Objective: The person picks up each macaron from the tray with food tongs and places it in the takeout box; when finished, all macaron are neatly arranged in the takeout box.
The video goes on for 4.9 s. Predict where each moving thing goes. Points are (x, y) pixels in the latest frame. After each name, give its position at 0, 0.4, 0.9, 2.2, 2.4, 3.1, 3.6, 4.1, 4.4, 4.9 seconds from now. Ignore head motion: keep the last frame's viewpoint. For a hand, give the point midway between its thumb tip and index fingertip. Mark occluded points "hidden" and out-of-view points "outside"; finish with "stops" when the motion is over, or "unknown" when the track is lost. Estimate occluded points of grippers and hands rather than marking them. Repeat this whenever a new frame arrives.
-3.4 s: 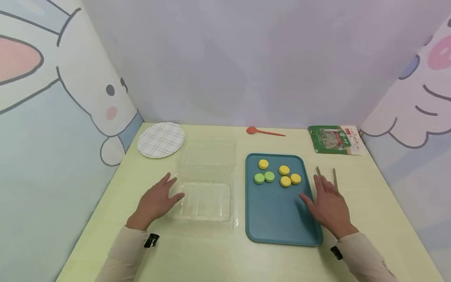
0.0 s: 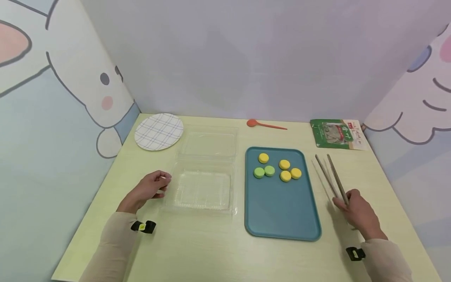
metal food tongs: (335, 186) (336, 180) (330, 187) (323, 191) (324, 191) (325, 188) (320, 184) (309, 179) (302, 177) (290, 174)
yellow macaron: (296, 173) (296, 173) (296, 173) (296, 173) (296, 173) (298, 170) (293, 166) (281, 163) (275, 161) (260, 160)
right hand: (346, 200) (349, 195) (346, 204) (340, 207) (340, 207) (343, 205) (340, 201) (327, 196) (321, 193) (309, 190)

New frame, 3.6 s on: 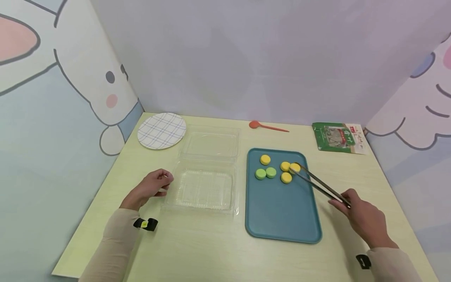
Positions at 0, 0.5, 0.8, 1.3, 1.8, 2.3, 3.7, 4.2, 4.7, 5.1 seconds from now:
metal food tongs: (321, 186) (310, 181) (303, 179) (291, 176) (282, 176) (267, 175) (246, 176) stops
yellow macaron: (295, 168) (283, 164) (276, 163) (262, 162) (252, 163) (237, 166) (221, 174) stops
right hand: (341, 204) (328, 198) (322, 195) (310, 193) (301, 193) (287, 190) (258, 186) stops

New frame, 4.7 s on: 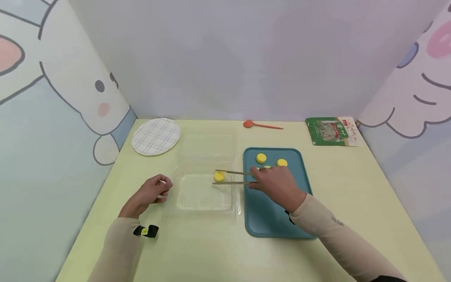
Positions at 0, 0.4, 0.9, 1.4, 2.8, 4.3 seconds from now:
metal food tongs: (243, 179) (243, 178) (250, 177) (257, 176) (281, 181) (284, 188)
right hand: (256, 186) (257, 186) (267, 190) (275, 188) (299, 196) (304, 203)

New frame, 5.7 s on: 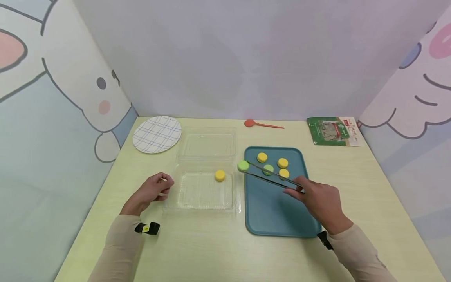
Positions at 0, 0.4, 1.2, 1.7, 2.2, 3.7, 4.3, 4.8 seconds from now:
metal food tongs: (276, 179) (270, 181) (255, 188) (249, 193) (247, 194) (251, 184) (265, 178) (276, 179)
green macaron: (243, 166) (237, 171) (224, 183) (219, 193) stops
right hand: (293, 193) (289, 195) (275, 199) (266, 202) (260, 202) (266, 196) (281, 194) (289, 195)

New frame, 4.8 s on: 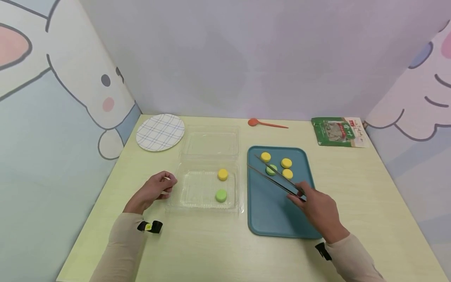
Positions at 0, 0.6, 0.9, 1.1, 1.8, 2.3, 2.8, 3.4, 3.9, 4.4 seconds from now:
metal food tongs: (280, 179) (290, 184) (292, 184) (293, 186) (293, 189) (293, 188) (292, 184) (284, 180) (271, 178) (257, 179)
green macaron: (271, 169) (271, 169) (271, 169) (271, 169) (269, 170) (269, 170) (268, 165) (258, 161) (244, 161) (231, 166)
right hand: (292, 196) (305, 202) (308, 203) (308, 204) (307, 207) (308, 207) (307, 202) (298, 197) (286, 195) (273, 196)

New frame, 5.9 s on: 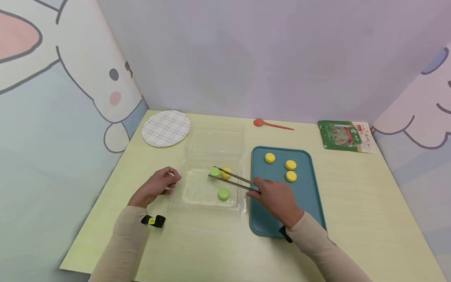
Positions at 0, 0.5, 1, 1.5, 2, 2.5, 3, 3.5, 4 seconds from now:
metal food tongs: (239, 181) (237, 181) (236, 181) (236, 180) (237, 180) (243, 179) (254, 178) (268, 177) (284, 180)
right hand: (253, 197) (249, 195) (248, 195) (249, 193) (252, 195) (258, 194) (268, 194) (282, 196) (297, 197)

